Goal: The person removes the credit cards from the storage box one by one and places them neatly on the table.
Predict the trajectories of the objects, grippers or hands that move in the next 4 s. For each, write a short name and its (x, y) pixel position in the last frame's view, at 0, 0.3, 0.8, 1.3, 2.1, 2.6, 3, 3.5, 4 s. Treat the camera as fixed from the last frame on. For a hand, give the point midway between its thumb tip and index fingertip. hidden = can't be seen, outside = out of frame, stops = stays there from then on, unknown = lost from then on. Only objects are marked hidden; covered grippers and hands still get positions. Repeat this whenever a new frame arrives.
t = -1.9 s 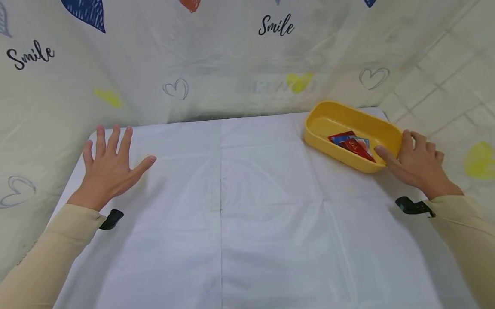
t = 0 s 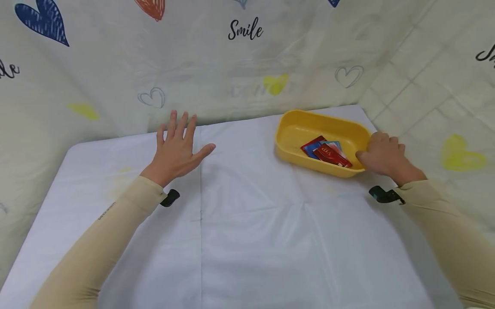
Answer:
yellow plastic storage box: (323, 143) (320, 147) (315, 151) (309, 159) (309, 160) (308, 160) (306, 162) (303, 163) (299, 165)
red VIP card: (332, 156) (330, 160) (326, 165) (321, 171) (321, 172) (319, 172) (318, 174) (315, 175) (311, 178)
left hand: (209, 129) (232, 129) unknown
right hand: (376, 152) (372, 155) (368, 156) (363, 161) (361, 162) (360, 161) (358, 161) (355, 162) (350, 163)

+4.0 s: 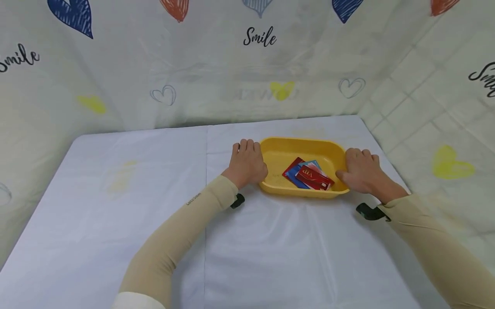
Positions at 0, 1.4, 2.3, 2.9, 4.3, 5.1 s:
yellow plastic storage box: (303, 167) (283, 172) (268, 178) (258, 182) (234, 190) (223, 191)
red VIP card: (314, 179) (295, 184) (280, 190) (270, 193) (249, 201) (239, 203)
left hand: (264, 159) (243, 168) (226, 173) (215, 180) (192, 189) (180, 190)
right hand: (351, 167) (331, 169) (316, 174) (306, 176) (285, 183) (275, 185)

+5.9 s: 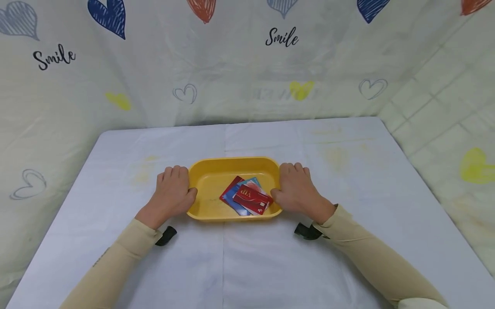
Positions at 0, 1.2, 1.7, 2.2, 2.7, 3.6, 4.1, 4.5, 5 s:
yellow plastic storage box: (234, 189) (210, 191) stops
red VIP card: (252, 200) (230, 201) (229, 202) (229, 202) (227, 204) (227, 203) stops
left hand: (193, 187) (169, 188) (174, 183) stops
right hand: (286, 185) (263, 188) (258, 173) (227, 183) (220, 188) (222, 202) (222, 203) (221, 202) (223, 198)

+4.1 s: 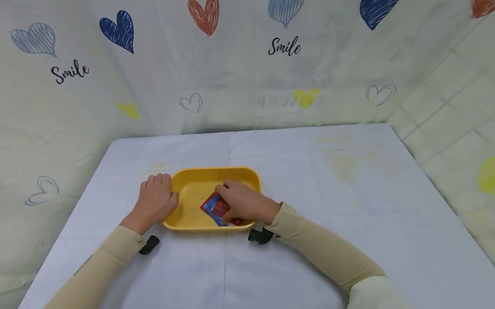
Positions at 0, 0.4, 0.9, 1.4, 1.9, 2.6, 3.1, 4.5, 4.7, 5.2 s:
right hand: (224, 210) (224, 209) (226, 205) (225, 206) (227, 206) (228, 200) (235, 208) stops

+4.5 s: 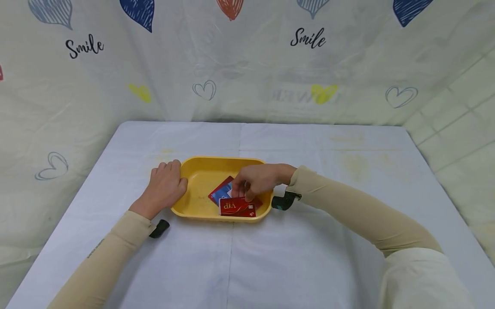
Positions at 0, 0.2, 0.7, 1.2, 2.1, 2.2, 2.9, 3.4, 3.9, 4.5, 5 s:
red VIP card: (237, 207) (237, 207) (238, 207) (237, 206) (237, 207) (237, 207) (234, 207) (234, 204) (234, 202) (232, 198) (235, 195)
right hand: (246, 200) (246, 199) (246, 200) (245, 201) (244, 200) (244, 200) (242, 200) (239, 196) (239, 195) (238, 188) (243, 185)

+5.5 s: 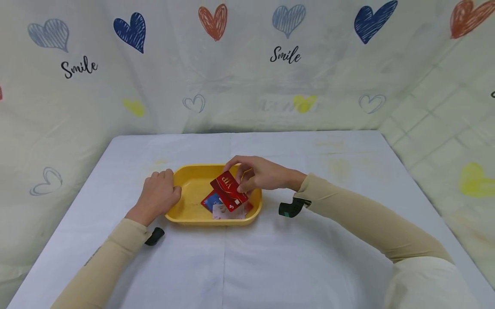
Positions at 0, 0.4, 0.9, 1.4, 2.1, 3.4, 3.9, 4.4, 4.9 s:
red VIP card: (229, 191) (234, 188) (241, 185) (248, 182) (257, 181) (275, 176) (280, 176) stops
right hand: (238, 181) (243, 179) (252, 176) (259, 173) (269, 171) (287, 168) (292, 168) stops

